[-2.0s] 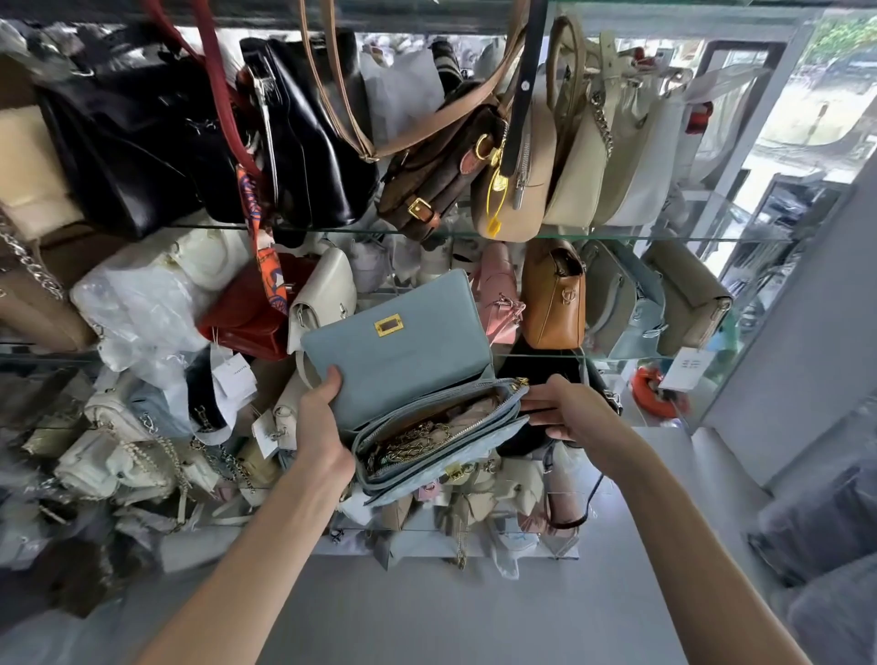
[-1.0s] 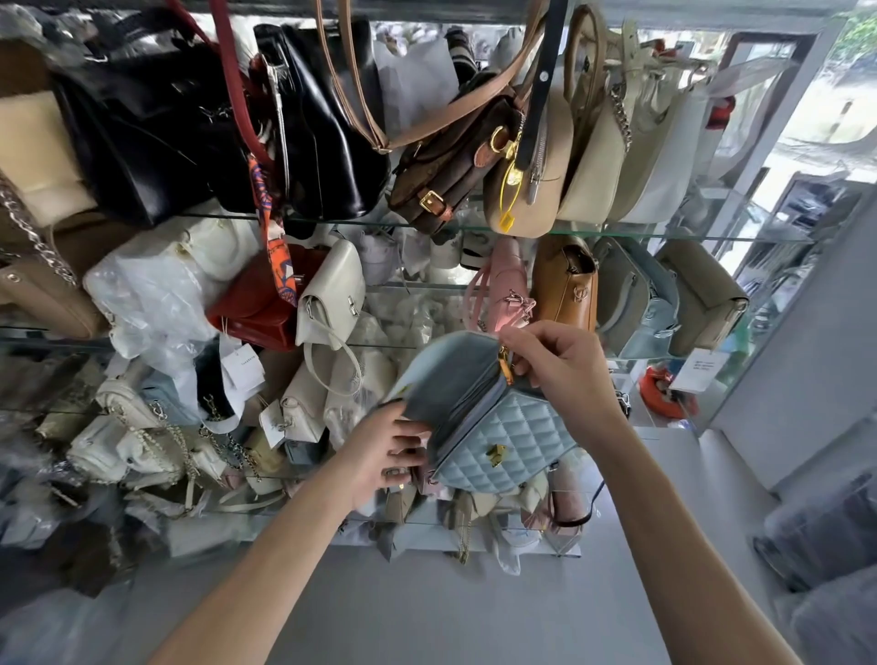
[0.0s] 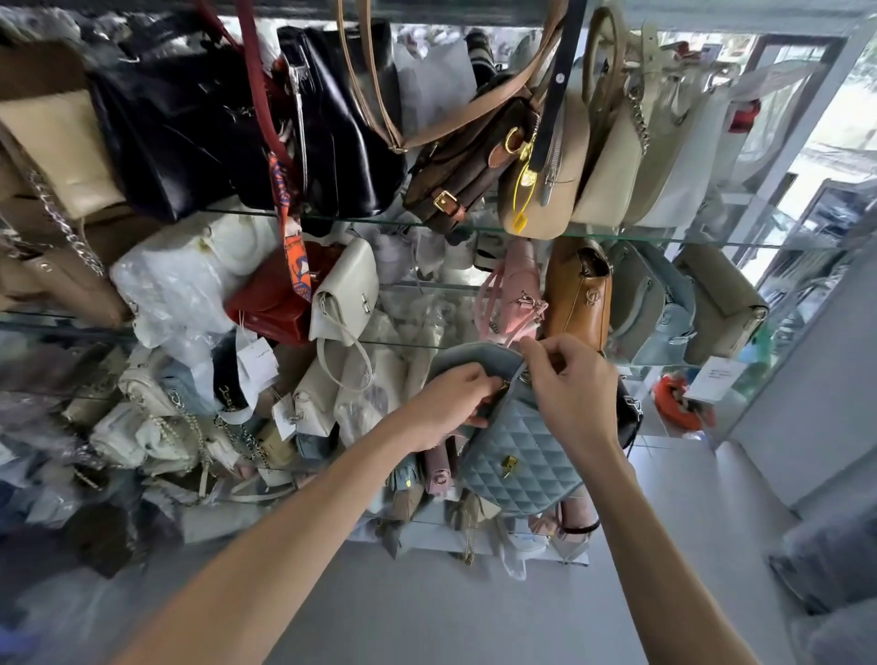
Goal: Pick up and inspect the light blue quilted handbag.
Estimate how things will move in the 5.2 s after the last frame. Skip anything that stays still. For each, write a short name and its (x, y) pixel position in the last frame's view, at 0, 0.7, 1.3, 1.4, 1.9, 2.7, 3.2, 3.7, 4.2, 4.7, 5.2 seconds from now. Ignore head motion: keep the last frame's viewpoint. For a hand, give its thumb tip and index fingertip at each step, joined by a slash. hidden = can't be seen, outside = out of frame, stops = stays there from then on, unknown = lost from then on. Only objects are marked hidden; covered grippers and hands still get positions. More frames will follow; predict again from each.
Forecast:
light blue quilted handbag: (510, 446) (516, 406) (518, 356) (523, 354) (499, 312) (476, 372) (457, 388) (443, 394) (445, 398) (429, 380) (442, 355)
left hand: (497, 380)/(485, 394) (436, 469)/(423, 387) (466, 398)/(455, 346) (471, 397)/(459, 340) (441, 313)/(424, 289) (466, 390)/(450, 371) (481, 424)/(456, 394) (468, 427)/(429, 396) (466, 423)/(424, 404) (453, 391)/(421, 385) (447, 383)/(414, 368)
right hand: (529, 336)/(528, 366) (589, 301)/(578, 331) (649, 285)/(645, 308) (652, 286)/(643, 312) (561, 306)/(577, 274) (508, 373)/(523, 275) (464, 359)/(467, 329) (468, 396)/(464, 340) (472, 395)/(455, 357) (464, 368)/(456, 352) (475, 361)/(463, 345)

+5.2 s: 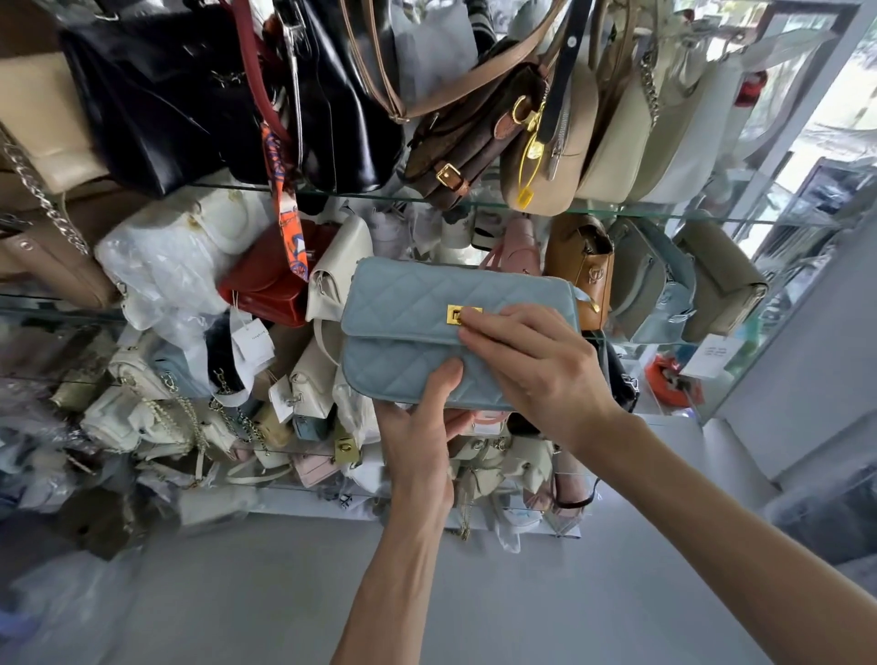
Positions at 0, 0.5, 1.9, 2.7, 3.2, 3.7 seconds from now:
light blue quilted handbag: (449, 333) (450, 334) (469, 331) (450, 330) (419, 348) (385, 378)
left hand: (455, 362)/(419, 347) (461, 365)/(425, 347) (411, 336)/(393, 319) (439, 305)/(458, 312) (415, 334)/(437, 331) (385, 338)/(432, 334)
right hand: (484, 339)/(471, 323) (459, 323)/(460, 295) (530, 346)/(536, 313) (447, 422)/(471, 348) (406, 408)/(431, 352) (464, 346)/(453, 344)

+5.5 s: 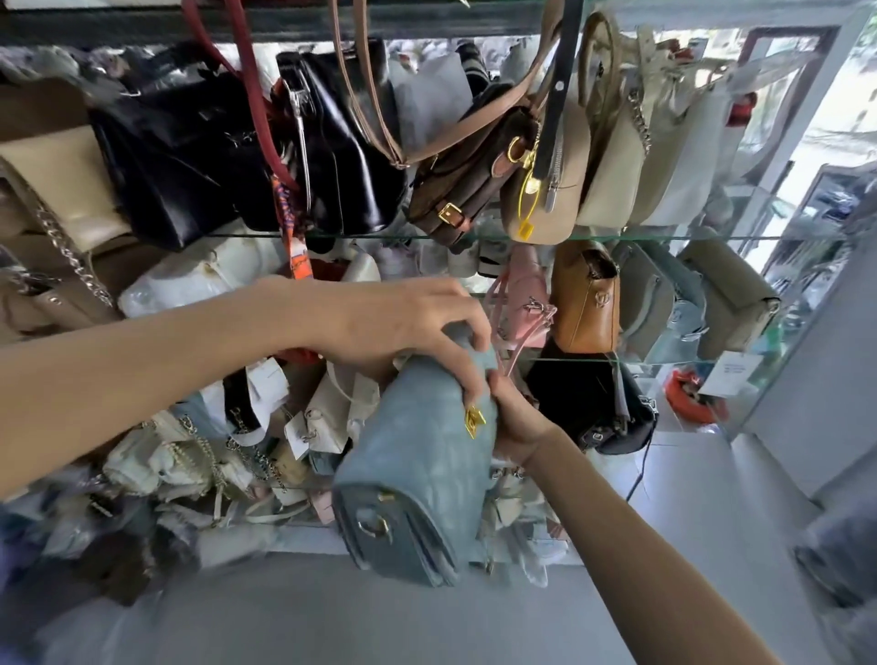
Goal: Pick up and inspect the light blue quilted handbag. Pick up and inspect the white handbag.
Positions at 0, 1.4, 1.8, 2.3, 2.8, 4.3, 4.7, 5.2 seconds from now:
light blue quilted handbag: (418, 459) (422, 341) (435, 291) (463, 286) (472, 285) (455, 271) stops
white flap handbag with silver clasp: (360, 269) (360, 269) (360, 269) (360, 269) (360, 269) (358, 301) (352, 319) (349, 312)
left hand: (414, 381)/(470, 400) (429, 340)/(398, 299) (459, 325)/(423, 269) (483, 305)/(468, 266) (487, 316)/(475, 263) (353, 338)/(360, 279) (357, 348)/(360, 299) (344, 328)/(359, 272)
right hand: (463, 376)/(426, 380) (432, 337)/(456, 350) (458, 281)/(430, 290) (472, 271)/(454, 287) (479, 279)/(472, 288) (372, 332)/(383, 346) (373, 345)/(388, 352) (380, 348)/(397, 328)

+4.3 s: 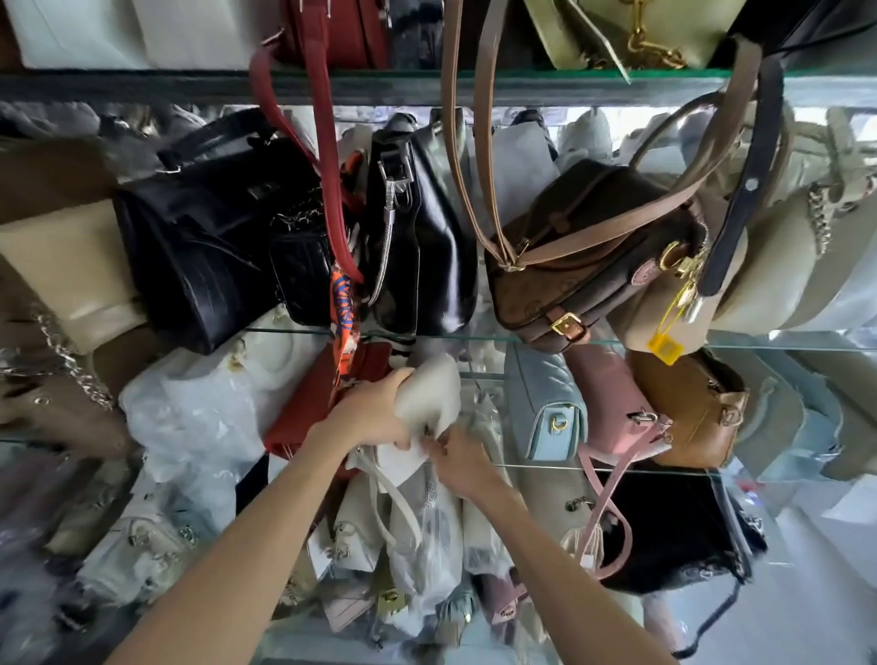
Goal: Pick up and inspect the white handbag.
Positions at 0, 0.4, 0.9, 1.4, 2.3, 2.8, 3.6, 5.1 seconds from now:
white flap handbag with silver clasp: (422, 409) (426, 438) (453, 459) (591, 518) (671, 575) (664, 598) (655, 631) (576, 652)
left hand: (408, 448)/(413, 369) (418, 466)/(417, 397) (421, 464)/(437, 384) (551, 550)/(499, 467) (592, 588)/(564, 490) (563, 562)/(521, 459) (551, 465)/(532, 483) (489, 507)/(496, 522)
right hand: (426, 434)/(438, 449) (435, 459)/(451, 465) (467, 490)/(474, 448) (592, 537)/(584, 496) (633, 600)/(637, 577) (655, 654)/(634, 583) (629, 632)/(610, 566) (523, 621)/(522, 609)

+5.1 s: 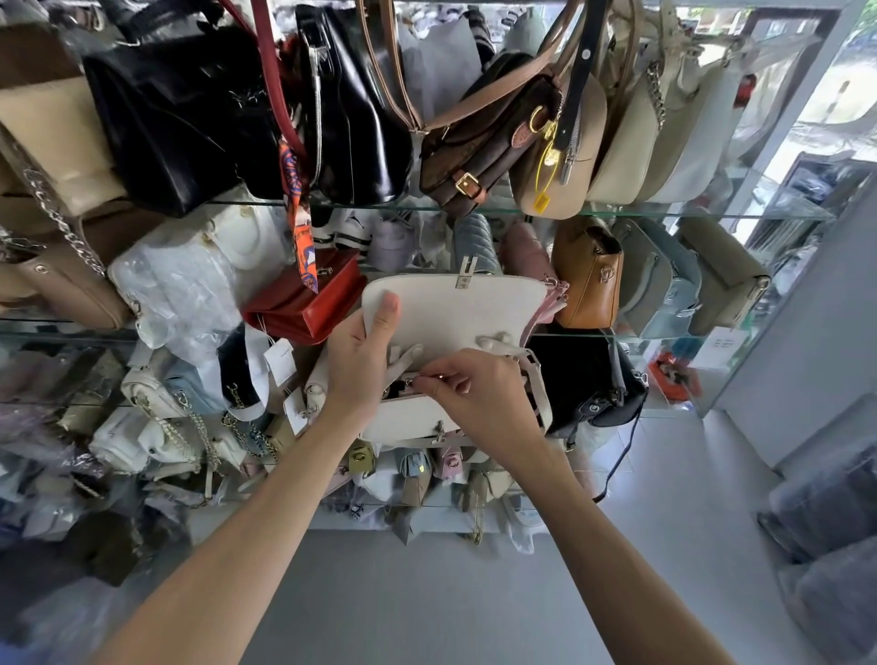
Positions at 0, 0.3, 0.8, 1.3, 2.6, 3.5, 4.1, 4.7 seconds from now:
white flap handbag with silver clasp: (441, 373) (432, 374) (432, 389) (437, 387) (437, 381) (437, 386) (432, 397) (429, 399)
left hand: (391, 294)/(406, 324) (343, 301)/(377, 319) (371, 303)/(385, 336) (367, 280)/(383, 292) (400, 280)/(409, 318) (365, 281)/(393, 322) (358, 283)/(378, 344) (344, 307)/(367, 332)
right hand: (421, 381)/(421, 375) (523, 344)/(519, 334) (442, 422)/(445, 384) (462, 418)/(464, 425) (422, 398)/(447, 416) (464, 362)/(477, 379) (460, 379)/(474, 401) (494, 362)/(498, 378)

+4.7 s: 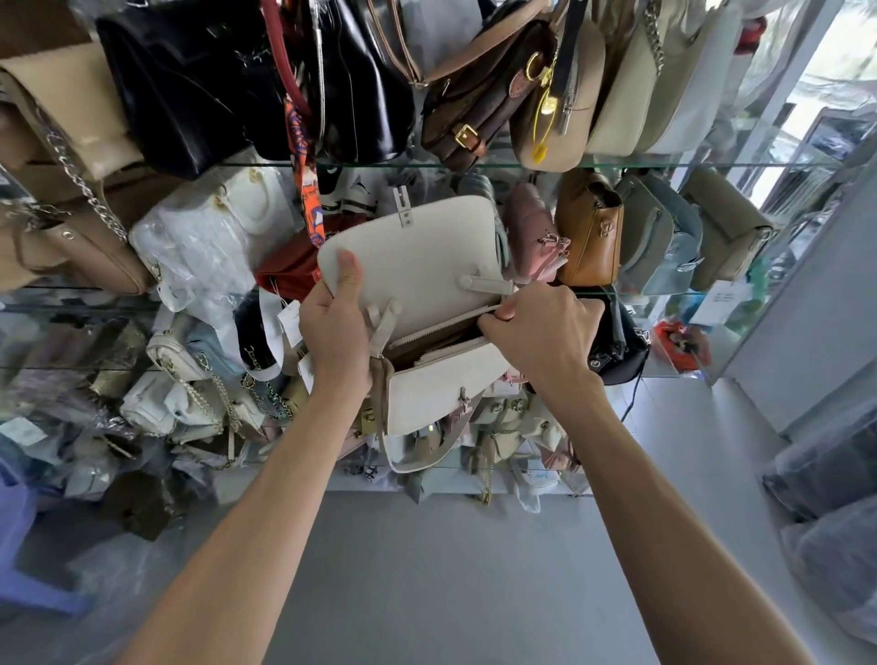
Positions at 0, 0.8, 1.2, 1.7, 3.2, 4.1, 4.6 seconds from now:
white flap handbag with silver clasp: (432, 340) (433, 353) (436, 363) (440, 395) (441, 420) (462, 406) (456, 410)
left hand: (350, 251)/(372, 275) (374, 270)/(401, 297) (366, 288)/(389, 312) (366, 320)/(387, 349) (336, 364)/(365, 392) (470, 370)/(467, 382) (439, 373)/(421, 395)
right hand: (493, 307)/(497, 323) (455, 337)/(459, 352) (422, 359)/(414, 377) (514, 345)/(510, 370) (481, 355)/(501, 346) (490, 355)/(524, 349) (501, 353)/(542, 354)

